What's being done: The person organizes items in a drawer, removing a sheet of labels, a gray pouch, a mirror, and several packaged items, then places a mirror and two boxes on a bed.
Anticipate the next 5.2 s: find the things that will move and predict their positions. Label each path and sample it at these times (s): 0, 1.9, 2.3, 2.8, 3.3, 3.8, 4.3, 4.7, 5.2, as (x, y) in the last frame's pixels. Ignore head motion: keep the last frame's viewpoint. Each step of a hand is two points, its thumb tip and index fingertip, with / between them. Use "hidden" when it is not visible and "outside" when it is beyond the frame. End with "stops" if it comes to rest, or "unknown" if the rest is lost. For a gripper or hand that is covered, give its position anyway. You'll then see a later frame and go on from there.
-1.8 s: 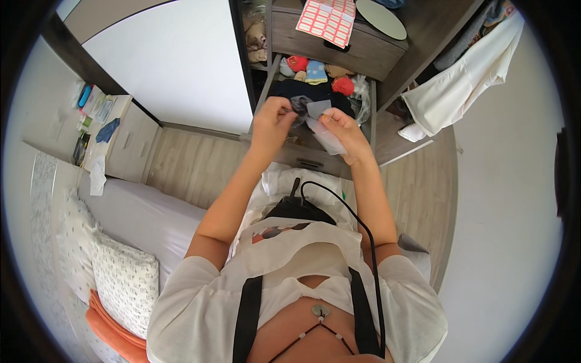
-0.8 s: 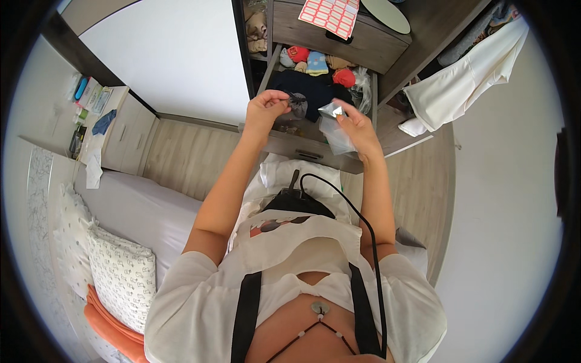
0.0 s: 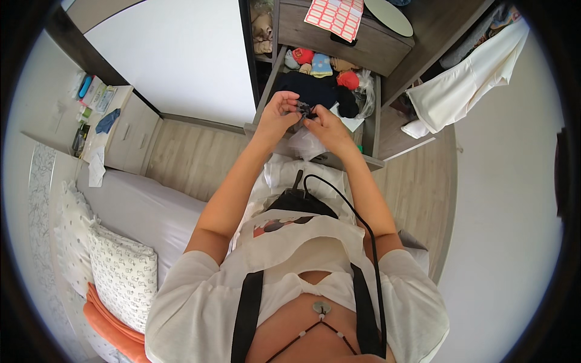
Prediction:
gray drawstring pouch: (302, 114) (300, 104) (307, 112) (314, 107) (306, 117) (302, 102) (286, 102) (245, 111) (250, 113)
small translucent plastic bag: (307, 143) (301, 124) hidden hidden hidden hidden hidden hidden hidden
red and white label sheets: (335, 16) (335, 16) (335, 16) (335, 16) (335, 16) (335, 16) (336, 14) (311, 75) (318, 95)
left hand: (298, 117)/(298, 98) (304, 101)/(307, 97) (298, 97)/(297, 89) (304, 92)/(301, 88) (300, 92)/(298, 91) (290, 78)/(289, 78) (267, 84)/(258, 70) (286, 65)/(296, 62) (306, 91)/(304, 76)
right hand: (305, 124)/(310, 119) (308, 115)/(310, 110) (315, 102)/(317, 98) (316, 100)/(317, 94) (323, 99)/(312, 96) (323, 83)/(319, 76) (348, 30)/(349, 33) (339, 94)/(338, 87) (335, 97)/(338, 82)

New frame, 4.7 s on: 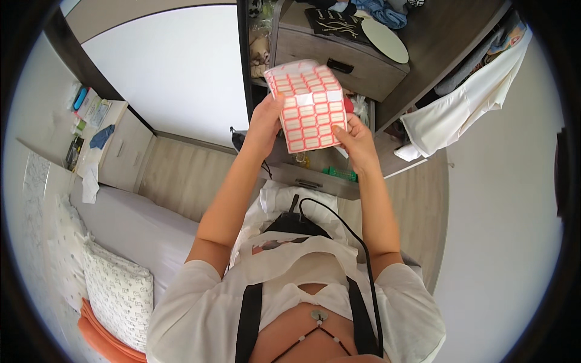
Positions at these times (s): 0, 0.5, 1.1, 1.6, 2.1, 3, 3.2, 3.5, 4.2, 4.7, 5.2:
gray drawstring pouch: (241, 142) (246, 144) (246, 144) (248, 144) (249, 143) (251, 148) (254, 150) (254, 148) (262, 151) (268, 165) (302, 154)
red and white label sheets: (308, 105) (314, 126) (332, 152) (330, 156) (321, 139) (316, 129) (312, 126) (294, 127) (295, 133) (289, 146) (311, 146)
left hand: (284, 96)/(293, 92) (302, 123)/(300, 105) (298, 128)/(310, 122) (310, 140)/(312, 136) (309, 134)/(310, 128) (305, 134)/(305, 120) (306, 134)/(306, 120) (292, 127)/(303, 120) (242, 128)/(236, 116) (258, 128)/(257, 125) (297, 131)/(299, 125)
right hand: (334, 124)/(333, 116) (330, 127)/(334, 111) (349, 131)/(351, 135) (359, 124)/(348, 118) (326, 139)/(327, 127) (326, 136)/(336, 126) (325, 140)/(332, 125) (307, 160)/(303, 137) (307, 141)/(311, 136) (304, 148)/(308, 142) (319, 152)/(321, 148)

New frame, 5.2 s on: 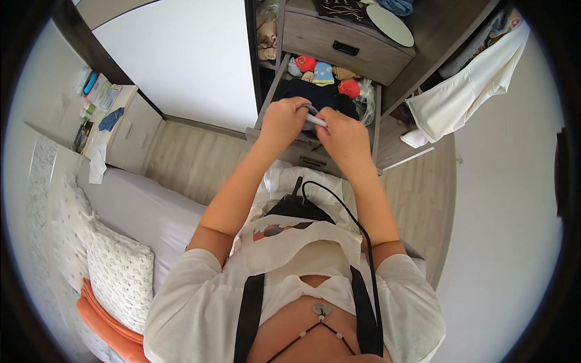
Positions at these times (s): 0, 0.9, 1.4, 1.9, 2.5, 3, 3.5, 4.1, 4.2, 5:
gray drawstring pouch: (307, 130) (302, 124) (314, 117) (324, 119) (325, 130) (320, 137) (311, 135) (317, 135) stops
left hand: (303, 107)/(305, 102) (291, 103)/(296, 95) (282, 93)/(278, 96) (267, 84)/(262, 101) (326, 132)/(328, 124) (317, 119)/(321, 127) (307, 106)/(313, 108) (308, 123)/(311, 116) (310, 122)/(315, 115) (311, 127)/(313, 120)
right hand: (323, 127)/(326, 123) (317, 131)/(319, 119) (349, 110)/(349, 118) (376, 105)/(374, 116) (337, 118)/(332, 118) (329, 129)/(322, 110) (319, 126)/(321, 119) (322, 126)/(321, 130) (321, 127)/(319, 131) (320, 130)/(323, 128)

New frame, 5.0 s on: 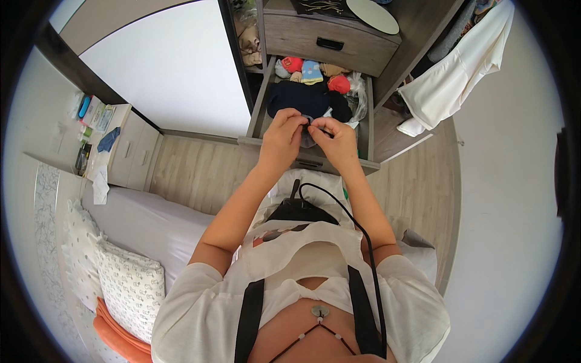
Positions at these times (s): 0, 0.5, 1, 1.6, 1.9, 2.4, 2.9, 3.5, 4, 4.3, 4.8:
gray drawstring pouch: (307, 136) (312, 135) (309, 131) (306, 129) (306, 130) (307, 123) (303, 105) (245, 142) (241, 206) (107, 185) (82, 193)
left hand: (301, 129)/(302, 122) (300, 126)/(300, 121) (289, 127)/(287, 125) (290, 126)/(289, 120) (288, 133)/(289, 117) (296, 136)/(289, 103) (300, 118)/(297, 109) (225, 181)/(219, 169) (212, 229)/(216, 227) (124, 247)/(121, 244) (143, 222)/(141, 218)
right hand: (310, 130)/(313, 128) (315, 127)/(316, 125) (339, 117)/(343, 115) (317, 140)/(321, 123) (311, 149)/(318, 117) (320, 120)/(320, 114) (321, 117)/(321, 106) (229, 162)/(228, 158) (208, 219)/(216, 219) (124, 221)/(119, 201) (152, 201)/(150, 199)

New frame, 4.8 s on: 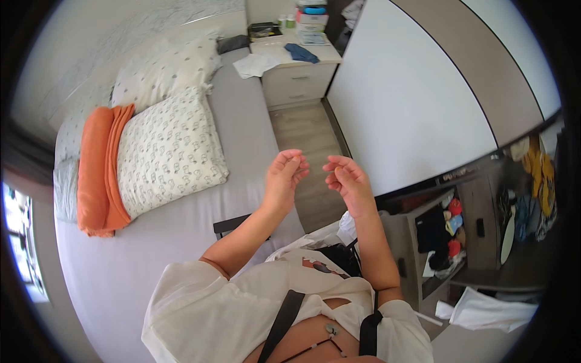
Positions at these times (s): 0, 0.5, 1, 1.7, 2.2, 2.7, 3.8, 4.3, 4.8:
left hand: (298, 158)/(300, 154) (404, 217)/(407, 217) (409, 241)/(411, 239) (414, 219)/(426, 222) (410, 223)/(420, 224) (414, 216)/(421, 212) (420, 205)/(423, 208) (431, 212)/(435, 212) (492, 184)/(486, 187)
right hand: (339, 169)/(332, 160) (414, 248)/(414, 241) (416, 274)/(416, 271) (404, 280)/(408, 271) (421, 259)/(425, 252) (423, 251)/(430, 241) (416, 237)/(415, 231) (469, 251)/(469, 245) (500, 246)/(496, 241)

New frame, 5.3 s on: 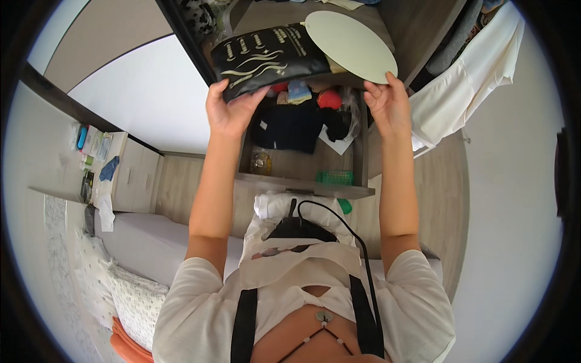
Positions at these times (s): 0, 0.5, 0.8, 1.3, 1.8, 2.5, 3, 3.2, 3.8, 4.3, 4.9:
oval mirror: (350, 46) (352, 131) (349, 129) (309, 116) (304, 128) (303, 121) (302, 119) (301, 119) (300, 120) (300, 120) hidden
black package with gold print: (269, 59) (277, 125) (294, 125) (282, 130) (265, 123) (264, 112) (264, 112) (264, 112) (264, 112) (264, 112) hidden
flat yellow packet: (337, 67) (334, 152) (335, 152) (349, 117) (345, 118) (344, 122) (342, 121) (341, 124) (334, 143) (334, 143) hidden
gray wooden drawer with black handle: (312, 62) (312, 62) (312, 62) (312, 62) (312, 62) (312, 62) (312, 62) (312, 62) (313, 62) (314, 64) (302, 155)
left hand: (226, 80)/(242, 64) (250, 129)/(262, 121) (274, 128)/(274, 123) (271, 123)/(268, 114) (269, 126)/(271, 121) (288, 151)/(287, 124) (284, 149)/(286, 127) (283, 137)/(283, 123) (272, 123)/(274, 116) (264, 121)/(267, 114) (247, 130)/(247, 119)
right hand: (390, 74)/(376, 70) (388, 143)/(378, 142) (382, 144)/(373, 143) (338, 126)/(333, 133) (339, 131)/(336, 136) (337, 160)/(326, 125) (337, 148)/(330, 123) (339, 141)/(337, 121) (321, 66)/(320, 66) (324, 62)/(318, 65) (319, 165)/(312, 151)

